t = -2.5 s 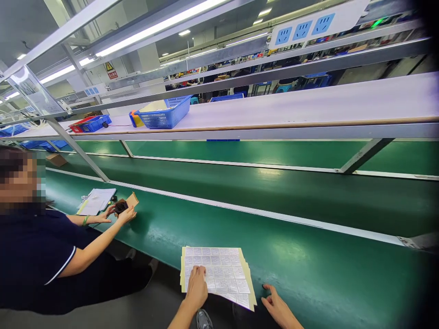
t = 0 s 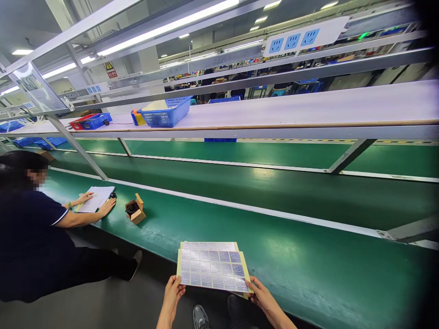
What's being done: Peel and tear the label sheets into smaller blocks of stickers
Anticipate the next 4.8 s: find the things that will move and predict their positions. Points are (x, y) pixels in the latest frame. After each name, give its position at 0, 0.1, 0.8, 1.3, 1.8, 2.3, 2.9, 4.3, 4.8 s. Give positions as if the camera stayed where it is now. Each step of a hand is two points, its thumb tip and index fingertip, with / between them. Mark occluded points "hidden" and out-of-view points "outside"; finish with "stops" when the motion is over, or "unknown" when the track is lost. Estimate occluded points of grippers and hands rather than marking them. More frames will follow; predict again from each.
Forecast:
silver label sheet with yellow backing: (213, 270) (212, 269) (216, 268) (222, 269) (221, 272) (221, 273) (220, 273) (218, 278) (219, 263)
left hand: (183, 275)/(180, 279) (183, 275)/(181, 279) (183, 273)/(182, 278) (184, 261)/(188, 266) (192, 254)/(190, 254) (196, 271)/(181, 246) (196, 286)/(182, 255) (197, 264)/(200, 256) (220, 290)/(217, 299)
right hand: (242, 279)/(244, 281) (242, 279)/(244, 281) (247, 278)/(248, 278) (254, 278)/(255, 278) (252, 278)/(252, 278) (252, 278)/(251, 278) (251, 278)/(251, 279) (250, 280)/(250, 280) (250, 272)/(252, 272)

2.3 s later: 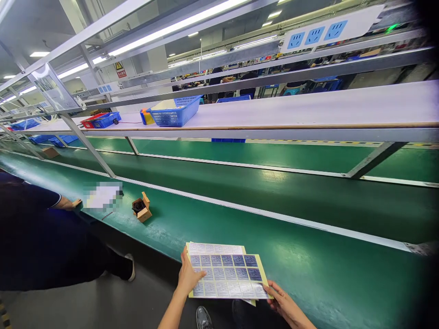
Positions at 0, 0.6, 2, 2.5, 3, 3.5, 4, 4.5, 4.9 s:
silver label sheet with yellow backing: (228, 276) (227, 276) (225, 282) (226, 266) (225, 265) (225, 264) (228, 265) (234, 259) (220, 281)
left hand: (202, 273)/(187, 246) (202, 288)/(187, 256) (203, 265)/(206, 258) (227, 294)/(223, 303) (223, 277)/(221, 283) (223, 281)/(224, 283) (227, 280)/(226, 282) (228, 308)/(231, 299) (219, 273)/(223, 275)
right hand: (260, 284)/(260, 284) (260, 284)/(260, 284) (258, 286)/(259, 286) (259, 278)/(261, 278) (255, 276)/(255, 276) (226, 282)/(228, 290) (228, 283)/(228, 288) (233, 278)/(237, 290) (234, 293)/(239, 306)

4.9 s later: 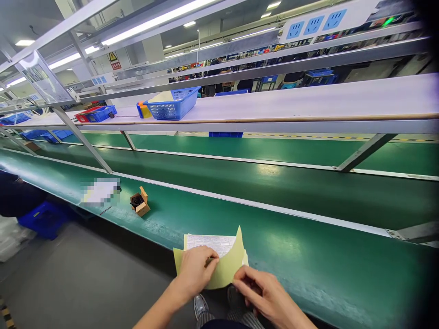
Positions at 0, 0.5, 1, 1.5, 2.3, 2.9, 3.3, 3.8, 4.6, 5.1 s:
silver label sheet with yellow backing: (217, 268) (223, 269) (217, 276) (217, 270) (217, 275) (232, 253) (221, 277) (215, 274) stops
left hand: (216, 261)/(219, 262) (223, 256)/(226, 260) (224, 256)/(224, 262) (225, 249)/(224, 256) (228, 274)/(223, 257) (222, 262)/(220, 257) (218, 291)/(215, 291) (207, 285)/(211, 278) (196, 280)/(200, 257) (193, 285)/(200, 277)
right hand: (230, 277)/(235, 289) (228, 255)/(230, 260) (227, 255)/(231, 263) (227, 257)/(233, 262) (231, 265)/(236, 264) (236, 266)/(233, 269) (235, 292)/(228, 289) (226, 294)/(216, 277) (228, 289)/(216, 274) (229, 290)/(217, 274)

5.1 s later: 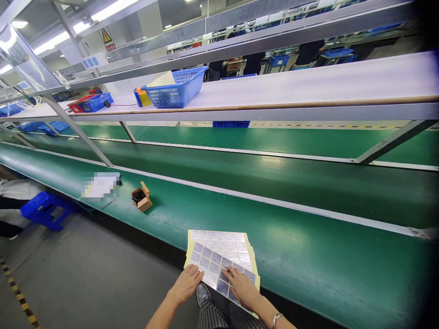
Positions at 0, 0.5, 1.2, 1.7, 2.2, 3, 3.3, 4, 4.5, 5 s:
silver label sheet with yellow backing: (220, 273) (219, 273) (220, 273) (219, 274) (228, 267) (246, 242) (231, 238) (243, 254) (248, 249) (252, 256)
left hand: (198, 281)/(204, 273) (212, 282)/(216, 274) (213, 273)/(217, 269) (211, 274)/(216, 271) (219, 263)/(215, 257) (200, 234)/(199, 233) (207, 238)/(209, 238) (234, 260)/(238, 262) (235, 252)/(237, 253) (237, 246)/(239, 248)
right hand: (235, 287)/(222, 270) (233, 285)/(221, 270) (233, 283)/(221, 266) (233, 282)/(221, 268) (233, 273)/(232, 271) (250, 229)/(249, 236) (241, 242)/(243, 249) (263, 255)/(267, 265) (248, 247)/(253, 253) (246, 243)/(247, 235)

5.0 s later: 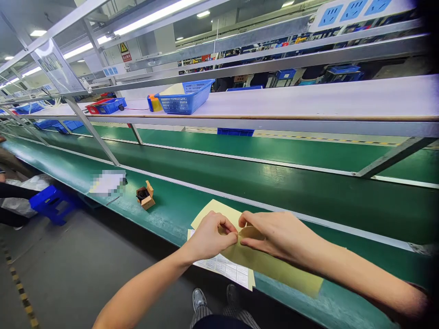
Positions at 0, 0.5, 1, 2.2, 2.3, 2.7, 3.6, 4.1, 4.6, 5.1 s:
silver label sheet with yellow backing: (247, 246) (252, 234) (240, 219) (242, 245) (239, 246) (231, 237) (224, 230) (223, 224) (229, 238) (230, 265)
left hand: (234, 236)/(235, 238) (235, 229)/(234, 232) (209, 211)/(204, 204) (230, 231)/(223, 215) (229, 230)/(223, 214) (232, 229)/(228, 230) (226, 221)/(225, 219) (220, 218)/(217, 207) unknown
right hand: (242, 235)/(243, 229) (248, 231)/(252, 237) (249, 226)/(251, 232) (238, 231)/(242, 237) (235, 228)/(243, 238) (243, 232)/(239, 243) (234, 224)/(236, 235) (242, 227)/(237, 229) (250, 250)/(228, 237) (246, 274)/(230, 261)

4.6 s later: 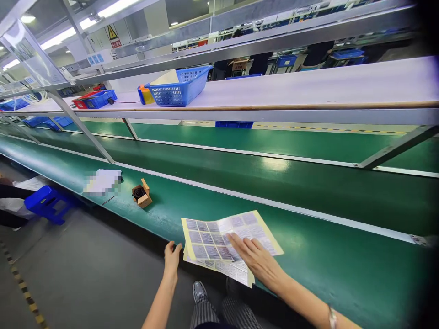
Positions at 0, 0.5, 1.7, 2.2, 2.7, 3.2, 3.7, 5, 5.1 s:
silver label sheet with yellow backing: (228, 239) (230, 263) (225, 267) stops
right hand: (250, 251)/(227, 238) (245, 272)/(230, 259) (255, 260)/(249, 256) (248, 268)/(238, 260) (251, 286)/(241, 280) (262, 292)/(253, 288) (259, 277)/(254, 272) (223, 245)/(225, 247) (219, 243)/(222, 245)

